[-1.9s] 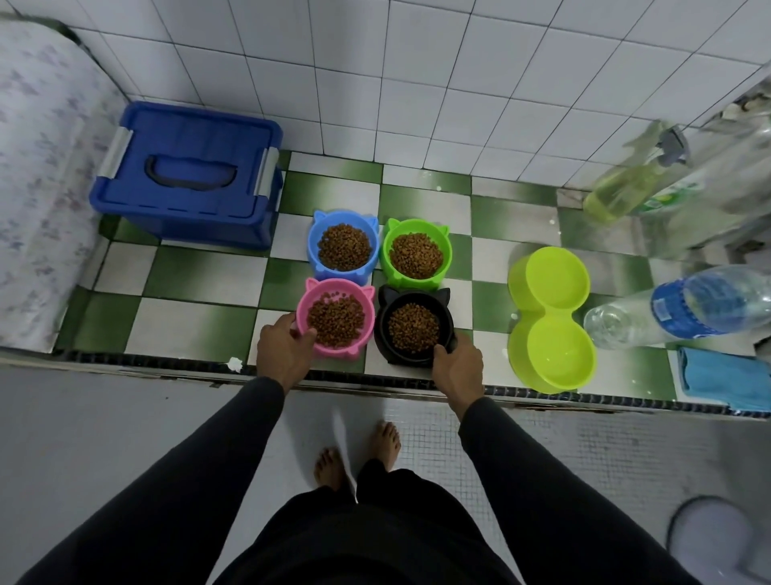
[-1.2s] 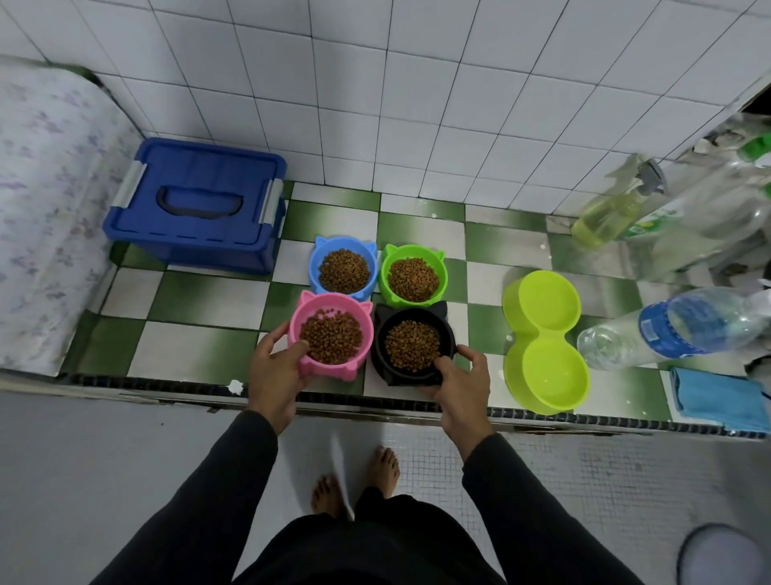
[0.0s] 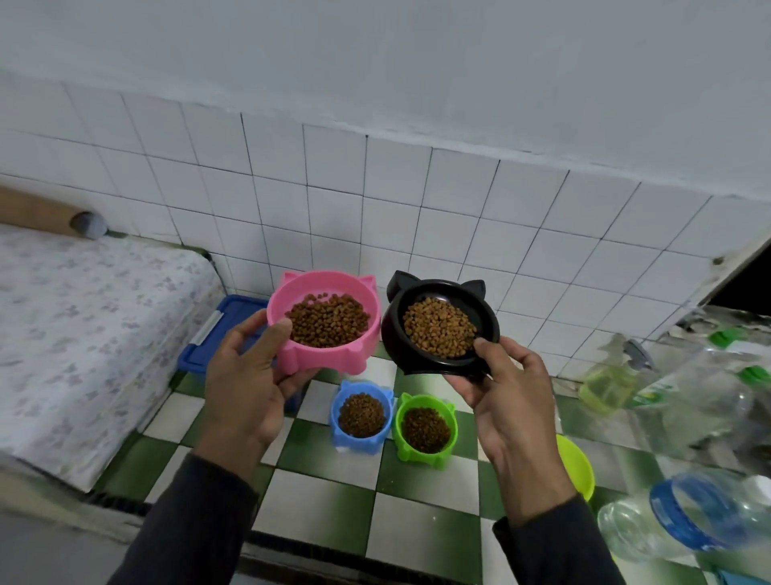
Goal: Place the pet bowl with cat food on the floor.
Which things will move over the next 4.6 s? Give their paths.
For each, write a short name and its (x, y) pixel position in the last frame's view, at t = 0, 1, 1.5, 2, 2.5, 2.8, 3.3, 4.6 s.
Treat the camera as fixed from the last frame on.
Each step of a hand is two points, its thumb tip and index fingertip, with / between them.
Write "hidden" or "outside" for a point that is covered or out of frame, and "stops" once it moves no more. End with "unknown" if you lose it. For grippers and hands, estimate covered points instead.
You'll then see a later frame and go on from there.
pink cat-ear bowl with kibble: (324, 320) outside outside outside outside outside outside outside
black cat-ear bowl with kibble: (440, 326) (150, 299) outside outside outside outside outside outside
left hand: (285, 322)/(274, 310) outside outside outside outside outside outside outside
right hand: (474, 342)/(493, 336) (189, 303)/(218, 288) outside outside outside outside outside outside

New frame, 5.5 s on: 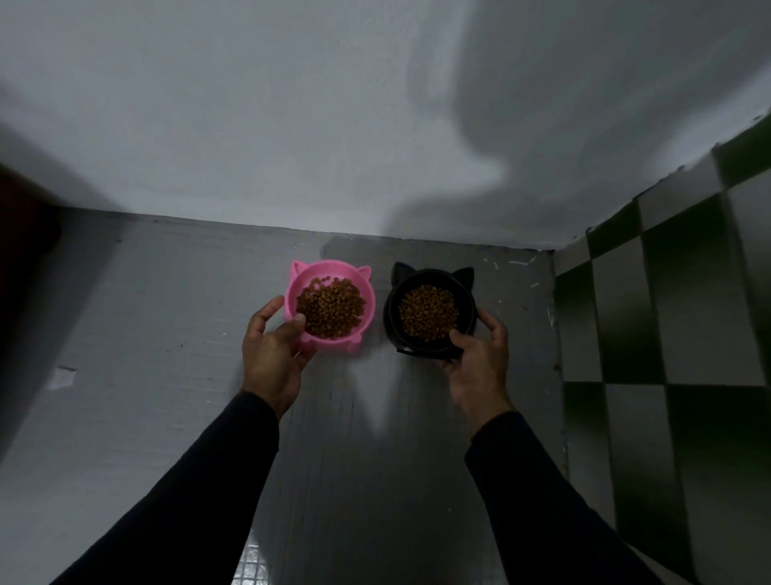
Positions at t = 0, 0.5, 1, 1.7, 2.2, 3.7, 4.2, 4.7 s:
pink cat-ear bowl with kibble: (330, 304) (335, 310) (332, 311) (326, 312) (327, 313) (291, 335) stops
black cat-ear bowl with kibble: (430, 311) (431, 316) (430, 321) (437, 319) (439, 321) (450, 332) stops
left hand: (305, 326)/(285, 299) (315, 326)/(296, 308) (308, 326)/(310, 313) (302, 324)/(299, 316) (304, 327)/(308, 320) unknown
right hand: (445, 337)/(473, 307) (446, 338)/(473, 314) (459, 331)/(456, 329) (469, 329)/(470, 321) (466, 337)/(477, 326) unknown

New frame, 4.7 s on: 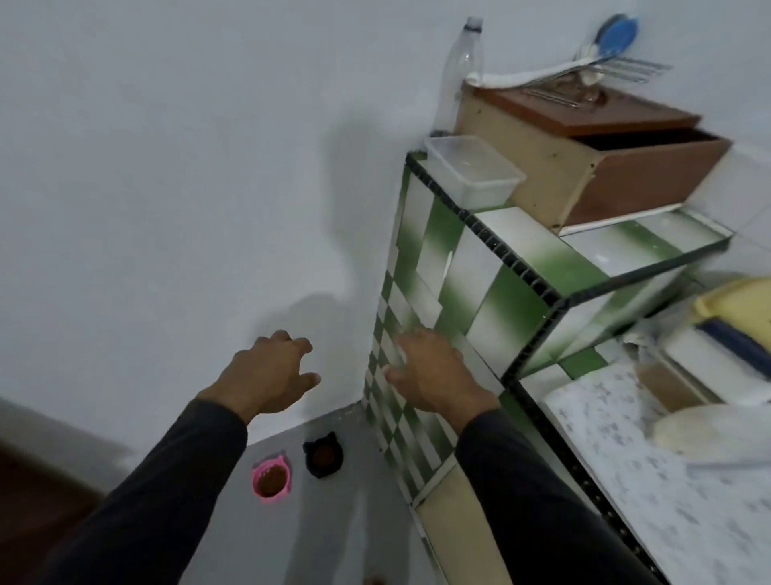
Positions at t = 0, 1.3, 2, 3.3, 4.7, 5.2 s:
left hand: (320, 371)/(310, 339) outside unknown
right hand: (388, 366)/(397, 349) outside unknown

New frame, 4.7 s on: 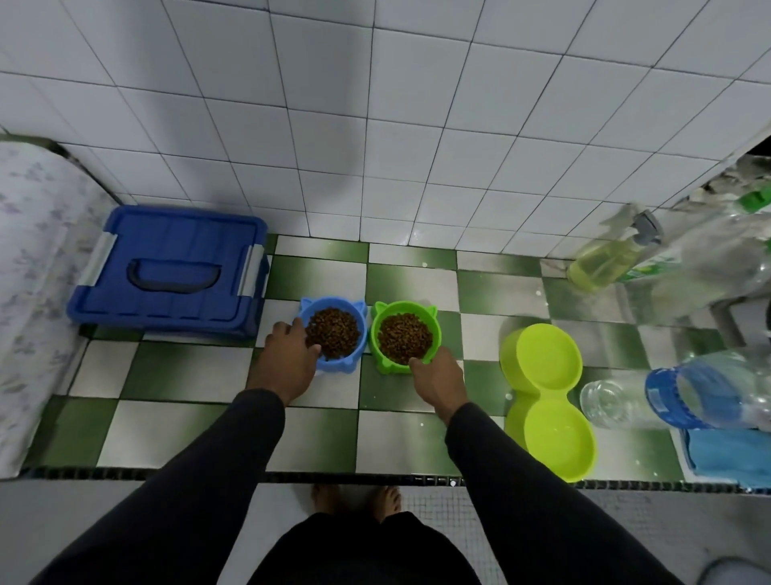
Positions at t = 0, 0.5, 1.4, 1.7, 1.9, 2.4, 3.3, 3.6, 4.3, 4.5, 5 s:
blue cat-ear bowl with kibble: (333, 333) (331, 333) (336, 329) (341, 303) (340, 276) (321, 202) outside outside hidden hidden hidden
green cat-ear bowl with kibble: (405, 337) (405, 336) (417, 333) (434, 307) (445, 280) (473, 189) outside outside hidden hidden hidden
left hand: (315, 347)/(300, 326) (310, 345)/(302, 343) (317, 339)/(301, 319) (319, 314)/(300, 294) (315, 290)/(293, 268) (280, 216)/(254, 196) outside unknown
right hand: (413, 360)/(429, 356) (415, 360)/(423, 353) (429, 355)/(447, 343) (449, 334)/(471, 318) (466, 306)/(486, 291) (510, 212)/(531, 194) outside/(34, 162) outside unknown

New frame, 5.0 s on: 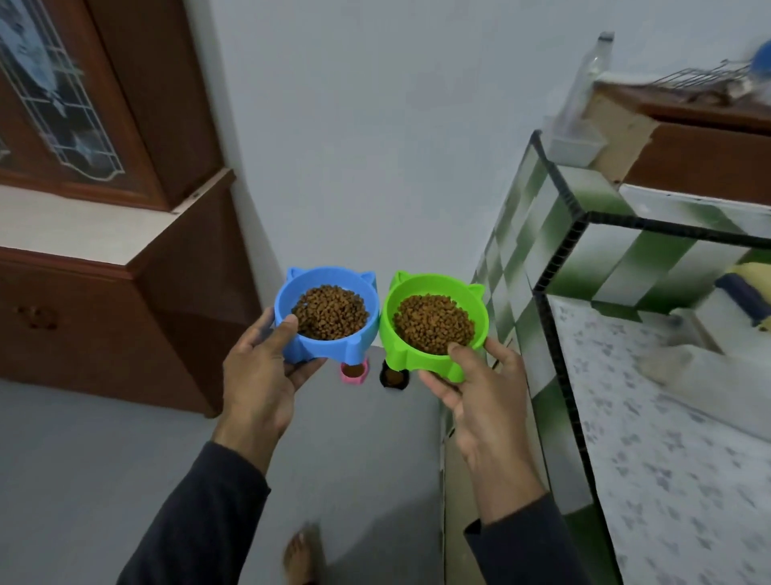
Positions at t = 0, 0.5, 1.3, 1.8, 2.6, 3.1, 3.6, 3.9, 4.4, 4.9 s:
blue cat-ear bowl with kibble: (328, 314) (341, 243) (359, 288) (358, 349) (352, 391) (348, 401) stops
green cat-ear bowl with kibble: (434, 323) (412, 249) (406, 291) (394, 351) (385, 396) (387, 405) (390, 408) stops
left hand: (293, 318)/(281, 303) (318, 246)/(308, 237) (345, 296)/(337, 286) (347, 356)/(339, 349) (343, 397)/(337, 391) (340, 407)/(335, 403) (337, 407)/(337, 407) (338, 409)/(336, 410) stops
right hand: (448, 346)/(475, 335) (418, 267)/(439, 261) (409, 307)/(424, 299) (397, 365)/(409, 358) (389, 409)/(398, 402) (393, 417)/(401, 410) (396, 415)/(402, 413) (400, 417)/(403, 418) (400, 418)/(398, 419) (395, 416)/(405, 418)

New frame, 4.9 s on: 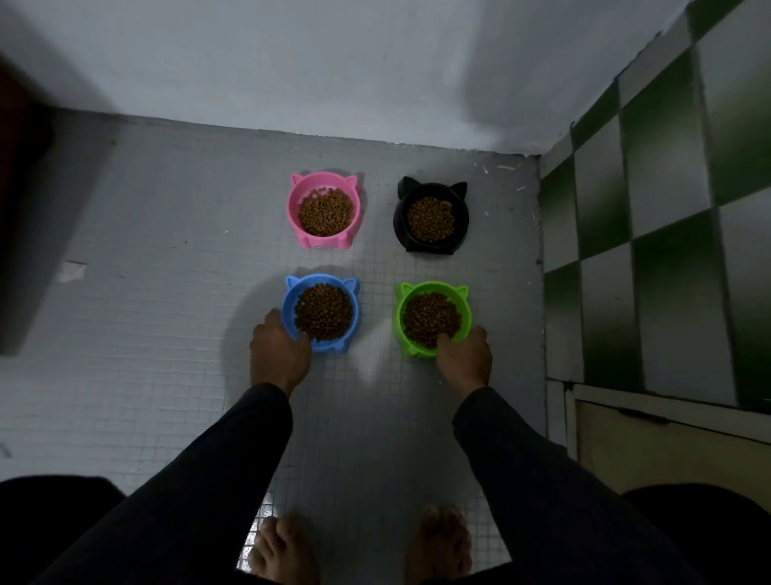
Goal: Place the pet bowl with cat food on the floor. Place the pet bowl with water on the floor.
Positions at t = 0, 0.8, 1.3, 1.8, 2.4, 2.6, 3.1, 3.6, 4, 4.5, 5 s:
left hand: (305, 337)/(290, 332) (281, 378)/(266, 339) unknown
right hand: (443, 337)/(467, 333) (460, 382)/(477, 358) unknown

